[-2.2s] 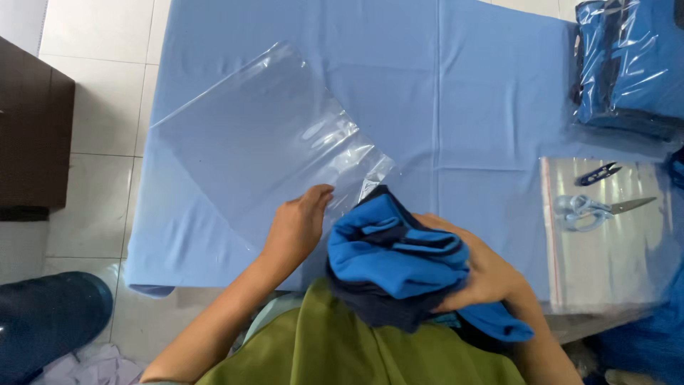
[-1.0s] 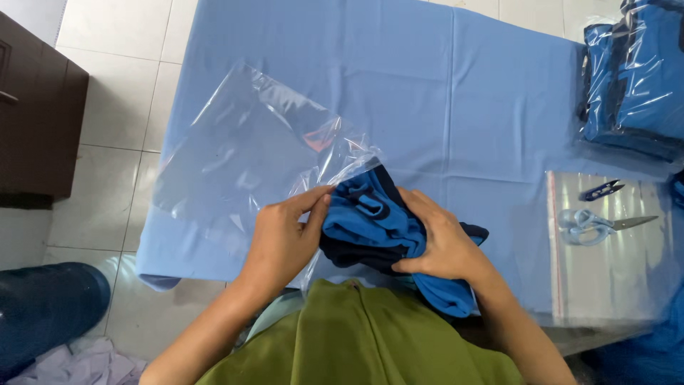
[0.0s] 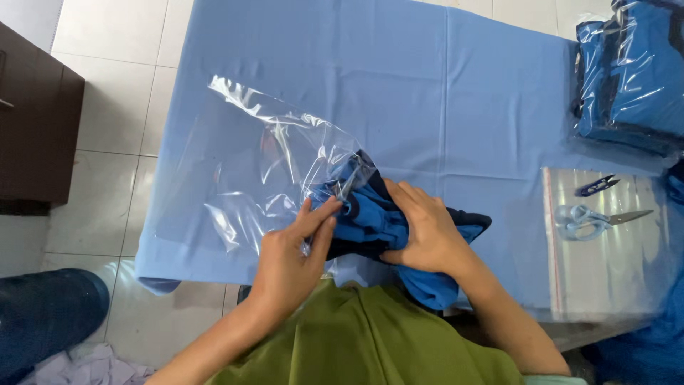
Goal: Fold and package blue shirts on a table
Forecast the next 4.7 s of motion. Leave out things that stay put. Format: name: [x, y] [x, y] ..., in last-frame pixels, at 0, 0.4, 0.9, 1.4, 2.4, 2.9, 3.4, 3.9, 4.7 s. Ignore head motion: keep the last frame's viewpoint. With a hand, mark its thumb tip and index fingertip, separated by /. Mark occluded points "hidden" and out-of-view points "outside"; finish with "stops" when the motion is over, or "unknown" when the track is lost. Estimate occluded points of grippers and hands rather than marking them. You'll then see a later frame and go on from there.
clear plastic bag: [262, 176] [326, 118] [379, 123] [406, 114] [508, 168] [529, 186] [471, 187] [476, 180] [469, 185]
folded blue and navy shirt set: [383, 222] [381, 213] [411, 197] [430, 197] [482, 211] [483, 211] [474, 194] [464, 189] [459, 192]
left hand: [331, 230]/[344, 211] [395, 237]/[409, 217] [459, 271]/[470, 245] [449, 222]/[381, 149] [454, 270]/[423, 196] [474, 281]/[432, 199] [431, 256]/[419, 211] [447, 258]/[446, 252] [451, 295]/[451, 291]
right hand: [385, 262]/[378, 189] [384, 237]/[393, 194] [430, 209]/[462, 171] [420, 260]/[447, 209] [445, 246]/[489, 221] [473, 289]/[451, 234] [456, 207]/[508, 173] [429, 198]/[498, 160] [486, 197]/[482, 183]

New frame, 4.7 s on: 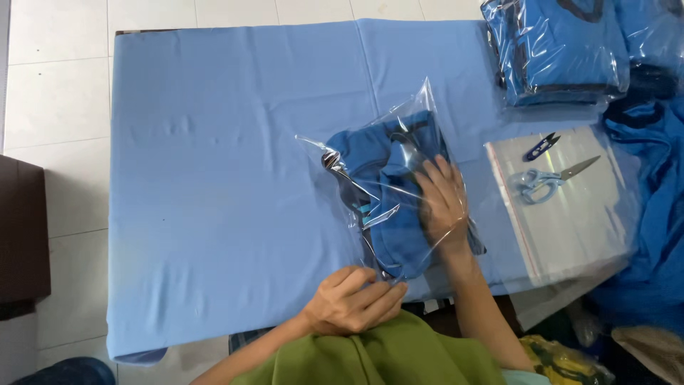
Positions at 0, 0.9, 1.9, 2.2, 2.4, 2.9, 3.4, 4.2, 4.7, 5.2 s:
clear plastic bag: [393, 187] [383, 188] [392, 206] [395, 210] [392, 208] [394, 209] [395, 207] [392, 207] [396, 206] [402, 213]
folded blue and navy shirt set: [398, 192] [388, 190] [395, 211] [397, 213] [394, 210] [397, 211] [397, 209] [394, 209] [397, 207] [403, 214]
left hand: [402, 297]/[401, 293] [413, 284]/[415, 282] [339, 221]/[307, 197] [334, 204]/[297, 192] [342, 198]/[298, 186] [339, 190]/[328, 197] [341, 186]/[319, 189] [353, 191]/[323, 189] [357, 182]/[316, 183] [388, 225]/[359, 217]
right hand: [422, 191]/[416, 178] [333, 202]/[313, 181] [369, 220]/[357, 188] [359, 223]/[337, 203] [348, 231]/[335, 198] [371, 208]/[365, 170] [357, 229]/[335, 202] [370, 282]/[350, 244] [385, 244]/[399, 183] [404, 280]/[399, 220]

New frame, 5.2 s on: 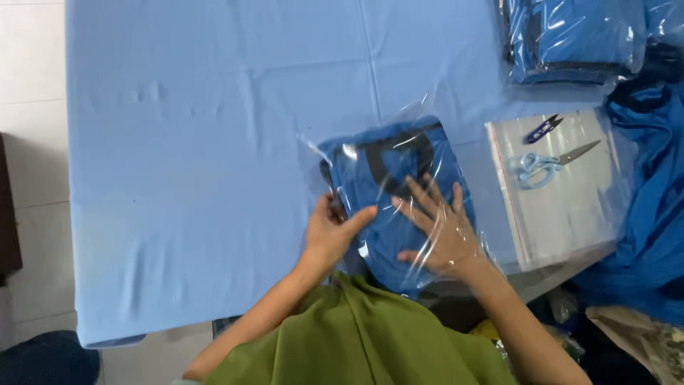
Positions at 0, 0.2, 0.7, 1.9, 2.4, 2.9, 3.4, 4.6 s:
clear plastic bag: [395, 200] [388, 183] [390, 180] [385, 149] [383, 152] [381, 151] [379, 150] [385, 146]
folded blue and navy shirt set: [397, 201] [388, 184] [390, 181] [385, 145] [383, 147] [381, 148] [379, 146] [385, 144]
left hand: [381, 213]/[350, 202] [349, 166]/[328, 163] [361, 254]/[340, 203] [361, 235]/[329, 192] [357, 244]/[356, 243] [342, 256]/[339, 255] [342, 250]/[342, 248] [341, 244]/[344, 247]
right hand: [396, 269]/[392, 207] [381, 274]/[373, 215] [402, 268]/[379, 215] [411, 216]/[380, 174] [363, 228]/[367, 217] [347, 242]/[329, 219] [340, 208]/[337, 169] [377, 149]/[398, 120]

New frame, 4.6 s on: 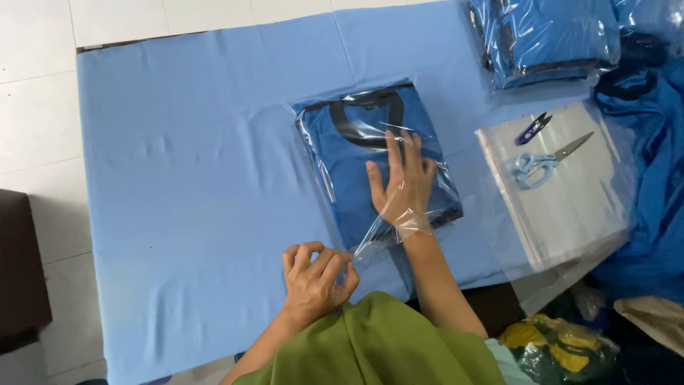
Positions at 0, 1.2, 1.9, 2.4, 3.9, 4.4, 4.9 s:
clear plastic bag: [376, 166] [375, 169] [375, 166] [357, 141] [329, 165] stops
folded blue and navy shirt set: [376, 164] [375, 167] [376, 162] [357, 139] [330, 161] stops
left hand: [345, 264]/[347, 267] [343, 265]/[342, 271] [368, 229]/[345, 222] [440, 235]/[438, 175] [374, 229]/[398, 209] [371, 233]/[399, 215] [363, 247]/[377, 236]
right hand: [370, 169]/[387, 140] [371, 223]/[386, 175] [380, 246]/[367, 189] [396, 196]/[367, 184] [420, 243]/[422, 248] [422, 235]/[441, 240] [437, 243]/[441, 226]

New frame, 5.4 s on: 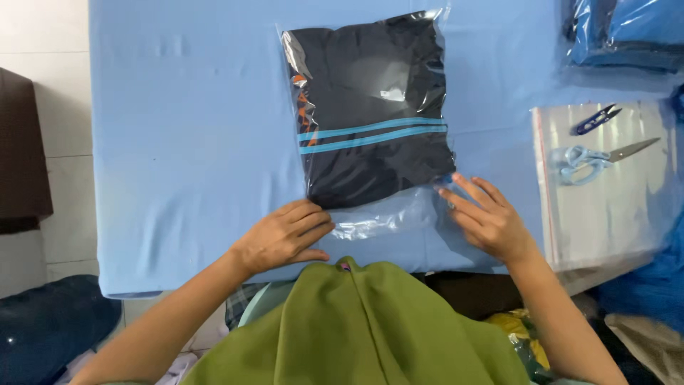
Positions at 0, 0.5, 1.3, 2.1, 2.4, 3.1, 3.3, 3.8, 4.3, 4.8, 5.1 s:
clear plastic bag: [369, 120] [369, 114] [368, 113] [370, 111] [367, 105] [391, 121] [443, 122] [412, 174] [408, 180] stops
folded blue and navy shirt set: [369, 111] [369, 111] [368, 113] [370, 111] [367, 105] [391, 121] [443, 122] [412, 174] [408, 180] stops
left hand: [336, 259]/[331, 231] [314, 241]/[312, 235] [296, 190]/[299, 199] [369, 194]/[369, 154] [379, 181]/[378, 138] [234, 191]/[198, 160] [214, 186]/[175, 156] [207, 176]/[169, 144] [420, 231]/[417, 175] [418, 226]/[409, 174] [419, 225]/[409, 175]
right hand: [458, 212]/[453, 220] [460, 206]/[464, 210] [450, 172]/[454, 179] [468, 146]/[500, 115] [424, 135]/[457, 109] [427, 149]/[443, 129] [481, 148]/[512, 113] [370, 249]/[365, 219] [405, 114]/[402, 83] [397, 119]/[394, 91] [397, 120]/[395, 91]

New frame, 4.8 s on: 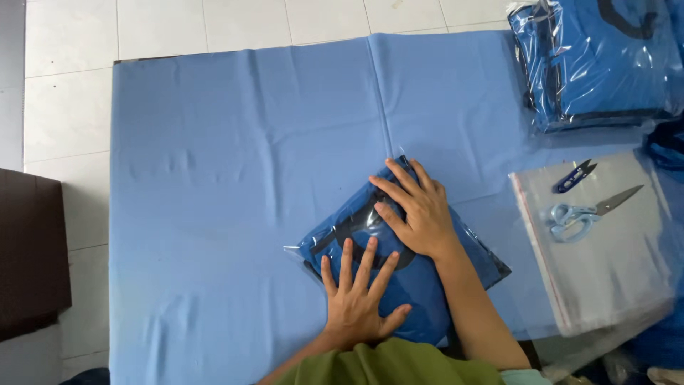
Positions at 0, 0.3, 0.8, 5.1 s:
left hand: [413, 311]/[398, 259] [414, 309]/[398, 259] [411, 310]/[396, 259] outside/[334, 269]

